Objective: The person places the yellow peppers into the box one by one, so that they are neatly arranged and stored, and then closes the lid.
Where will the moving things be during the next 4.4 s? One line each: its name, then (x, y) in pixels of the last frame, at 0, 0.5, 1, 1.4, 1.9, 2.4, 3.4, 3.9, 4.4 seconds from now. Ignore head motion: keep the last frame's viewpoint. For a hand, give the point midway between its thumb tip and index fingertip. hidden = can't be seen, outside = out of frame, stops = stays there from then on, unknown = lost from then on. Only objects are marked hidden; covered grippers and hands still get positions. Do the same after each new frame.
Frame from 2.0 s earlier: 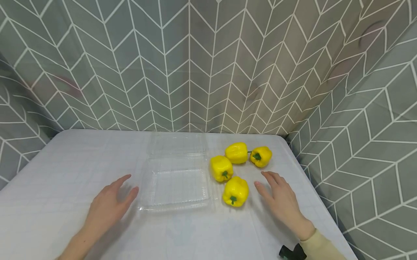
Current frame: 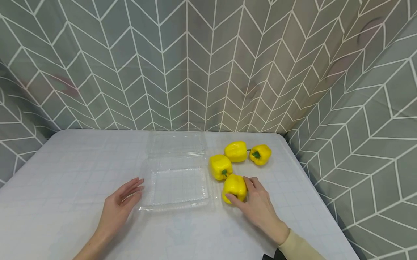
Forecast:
yellow bell pepper: (235, 189) (235, 189) (237, 189) (238, 190) (238, 190) (238, 189) (237, 184) (233, 182) (225, 179)
right hand: (233, 188) (232, 187) (235, 190) (238, 192) (240, 193) (241, 191) (243, 188) (238, 185) (230, 181)

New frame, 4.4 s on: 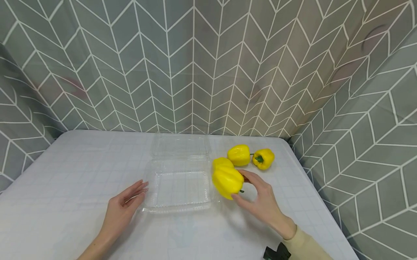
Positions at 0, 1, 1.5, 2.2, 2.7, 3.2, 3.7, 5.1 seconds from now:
yellow bell pepper: (228, 182) (211, 176) (203, 176) (196, 177) (194, 179) (193, 181) (194, 179) (195, 175)
right hand: (233, 184) (216, 178) (208, 177) (200, 179) (198, 181) (197, 181) (199, 179) (200, 174)

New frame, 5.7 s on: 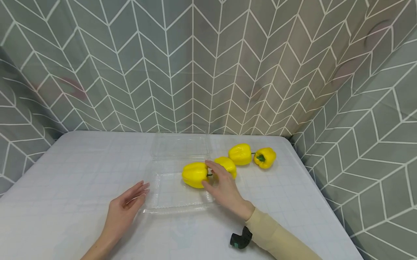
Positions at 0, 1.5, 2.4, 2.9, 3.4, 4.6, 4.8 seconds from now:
right hand: (202, 173) (221, 168) (225, 168) stops

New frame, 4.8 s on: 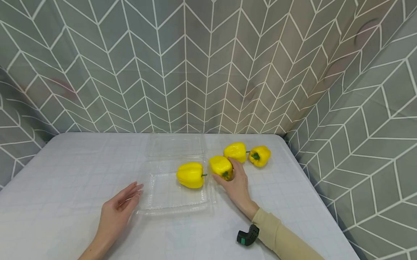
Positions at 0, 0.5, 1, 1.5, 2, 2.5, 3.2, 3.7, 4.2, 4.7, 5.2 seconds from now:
yellow bell pepper: (221, 168) (222, 168) (223, 167) (224, 166) (225, 163) (225, 161) (220, 160) (214, 162) (209, 162) (205, 163) (200, 162)
right hand: (220, 167) (222, 168) (223, 167) (224, 167) (225, 165) (225, 162) (222, 162) (217, 163) (213, 163) (209, 163) (205, 164)

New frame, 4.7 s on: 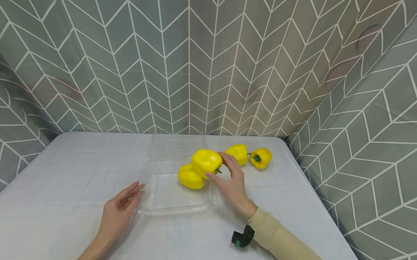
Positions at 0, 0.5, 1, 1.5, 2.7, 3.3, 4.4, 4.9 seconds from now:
yellow bell pepper: (207, 163) (202, 163) (195, 164) (187, 167) (170, 171) (161, 175) (159, 180) (160, 182)
right hand: (211, 164) (207, 164) (200, 165) (191, 167) (174, 171) (166, 172) (163, 177) (163, 179)

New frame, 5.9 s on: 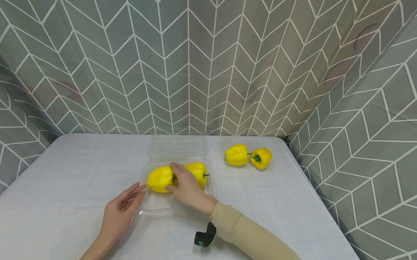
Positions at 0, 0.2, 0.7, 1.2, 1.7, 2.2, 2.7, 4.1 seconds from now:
right hand: (165, 177) (164, 175) (165, 174) (166, 174) (166, 175) (167, 172) (171, 171) (201, 162)

